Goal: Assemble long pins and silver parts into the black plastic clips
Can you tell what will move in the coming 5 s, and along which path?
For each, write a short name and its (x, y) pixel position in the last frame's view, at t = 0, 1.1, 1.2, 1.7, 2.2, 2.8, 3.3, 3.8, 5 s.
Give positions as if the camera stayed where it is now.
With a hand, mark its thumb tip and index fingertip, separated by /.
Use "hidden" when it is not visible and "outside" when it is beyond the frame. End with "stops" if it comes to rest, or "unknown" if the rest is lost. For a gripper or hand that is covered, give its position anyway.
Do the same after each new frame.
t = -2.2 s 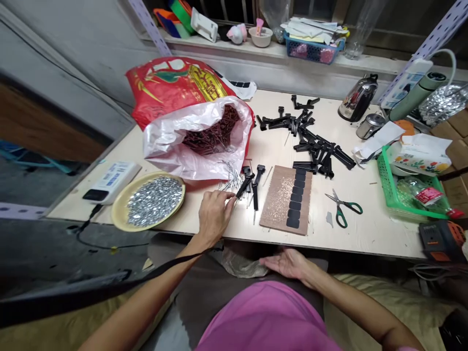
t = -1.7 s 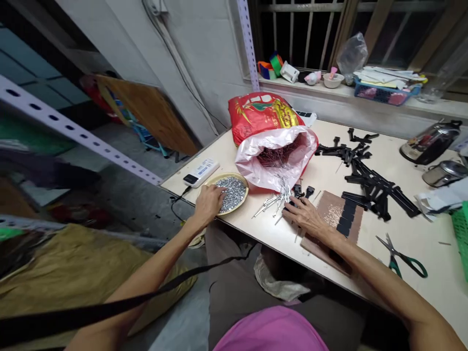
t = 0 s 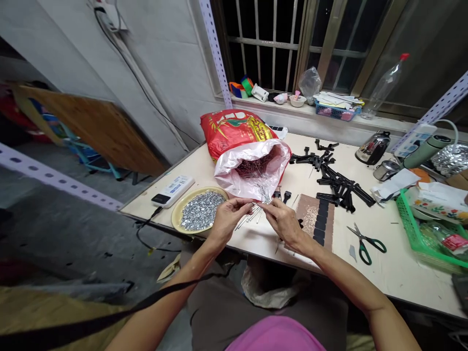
long silver pin: (257, 203) (276, 217) (276, 218) (277, 218) (277, 220) (278, 219) (282, 224) (325, 210) (308, 283)
left hand: (256, 204)/(252, 203) (277, 216)/(270, 216) (277, 217)/(271, 217) (275, 218)/(271, 218) (279, 221)/(273, 222) (279, 223)/(272, 223) (283, 221)/(280, 223) (298, 247)/(303, 226) (290, 238)/(295, 220)
right hand: (264, 211)/(253, 205) (278, 218)/(280, 221) (277, 219)/(279, 220) (278, 218)/(278, 220) (276, 223)/(278, 223) (277, 226)/(277, 222) (286, 227)/(281, 228) (329, 208)/(327, 211) (312, 281)/(312, 286)

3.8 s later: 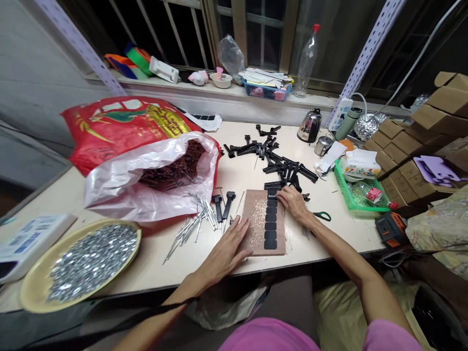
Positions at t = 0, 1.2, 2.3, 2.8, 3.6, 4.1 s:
long silver pin: (273, 196) (262, 280) hidden hidden hidden hidden
long silver pin: hidden hidden hidden (182, 230) (115, 243) (154, 233)
left hand: (247, 247)/(251, 223) (237, 240)/(240, 218) (105, 242)/(111, 245) (102, 241)/(108, 244) (89, 248)/(96, 251) (137, 238)/(144, 237)
right hand: (277, 194)/(276, 197) (266, 277)/(267, 282) (216, 245)/(215, 251) (184, 232)/(180, 234) (131, 248)/(113, 248) (163, 237)/(156, 235)

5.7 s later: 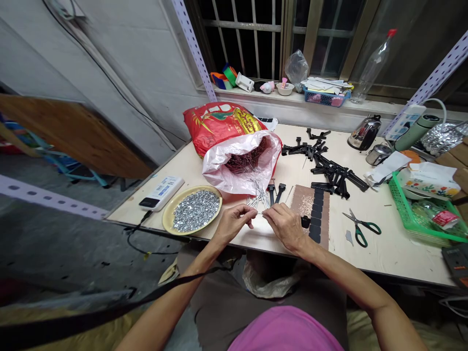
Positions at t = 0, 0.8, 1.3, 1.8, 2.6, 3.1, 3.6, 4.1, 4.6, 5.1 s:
long silver pin: (260, 213) (264, 216) (264, 214) (266, 215) (264, 219) (266, 219) (268, 219) (268, 219) (269, 220) (278, 217)
left hand: (258, 211)/(253, 217) (263, 214)/(257, 220) (262, 212)/(257, 222) (264, 211)/(257, 224) (266, 212)/(256, 224) (266, 214)/(257, 226) (269, 213)/(259, 225) (268, 213)/(259, 225) (268, 213)/(258, 226) (267, 206)/(268, 222)
right hand: (263, 214)/(265, 217) (266, 218)/(266, 219) (267, 216)/(267, 219) (269, 216)/(271, 220) (267, 219)/(270, 222) (269, 220)/(270, 222) (271, 219)/(273, 224) (271, 222)/(272, 225) (272, 221)/(272, 226) (286, 218)/(283, 219)

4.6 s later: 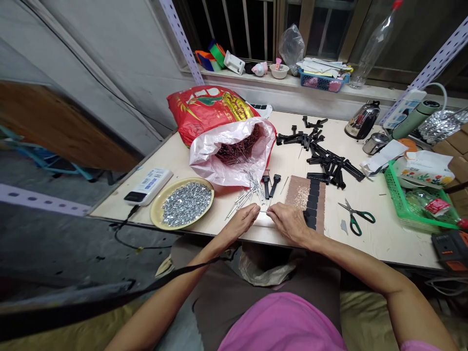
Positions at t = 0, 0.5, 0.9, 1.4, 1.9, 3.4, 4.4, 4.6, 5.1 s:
long silver pin: (263, 212) (273, 209) (318, 190) (315, 211) (319, 188) hidden hidden hidden hidden
long silver pin: hidden hidden hidden hidden hidden hidden (247, 194) (240, 200) (256, 199)
left hand: (262, 205)/(252, 218) (261, 198)/(262, 214) (284, 222)/(286, 212) (293, 233)/(297, 210) (292, 233)/(296, 211) (203, 193)/(207, 190) (212, 196)/(213, 197) (238, 196)/(240, 195) (252, 200)/(251, 199)
right hand: (267, 213)/(267, 218) (281, 209)/(278, 211) (325, 192)/(323, 195) (325, 209)/(322, 212) (326, 198)/(322, 204) (277, 231)/(267, 232) (251, 194)/(244, 194) (251, 206)/(238, 201) (266, 207)/(253, 199)

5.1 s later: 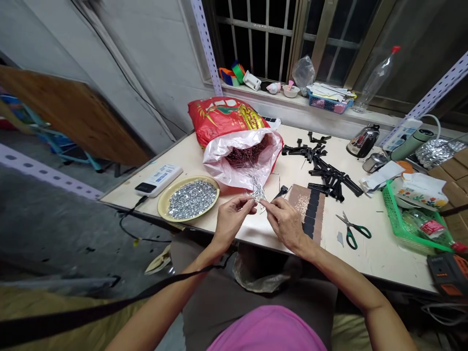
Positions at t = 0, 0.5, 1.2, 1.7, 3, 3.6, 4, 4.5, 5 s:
long silver pin: (260, 201) (262, 205) (270, 210) (279, 213) (292, 212) (308, 227) (305, 236) (308, 231) hidden
left hand: (257, 200)/(255, 200) (259, 202)/(257, 205) (271, 209)/(266, 208) (280, 211)/(272, 212) (280, 206)/(279, 206) (286, 236)/(296, 216) (284, 236)/(295, 215) (285, 235)/(295, 216) (266, 206)/(262, 207)
right hand: (267, 209)/(256, 201) (270, 212)/(261, 207) (275, 211)/(275, 214) (281, 215)/(282, 218) (298, 214)/(293, 213) (314, 221)/(310, 224) (312, 220)/(307, 226) (311, 233)/(308, 239) unknown

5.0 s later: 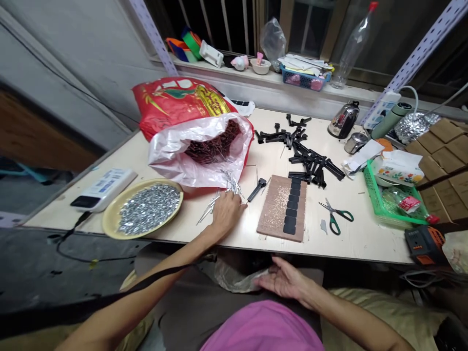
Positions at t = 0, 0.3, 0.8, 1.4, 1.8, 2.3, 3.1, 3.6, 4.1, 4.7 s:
long silver pin: hidden hidden hidden (193, 196) (195, 197) (219, 201) (237, 208) (236, 208) (240, 212) (299, 184)
left hand: (243, 201)/(238, 203) (240, 201)/(242, 203) (154, 202)/(159, 203) (158, 197)/(160, 202) (192, 197)/(195, 200) (213, 201)/(213, 202) (231, 206)/(228, 208) (232, 208)/(228, 209) (237, 210)/(233, 211) (264, 237)/(270, 217)

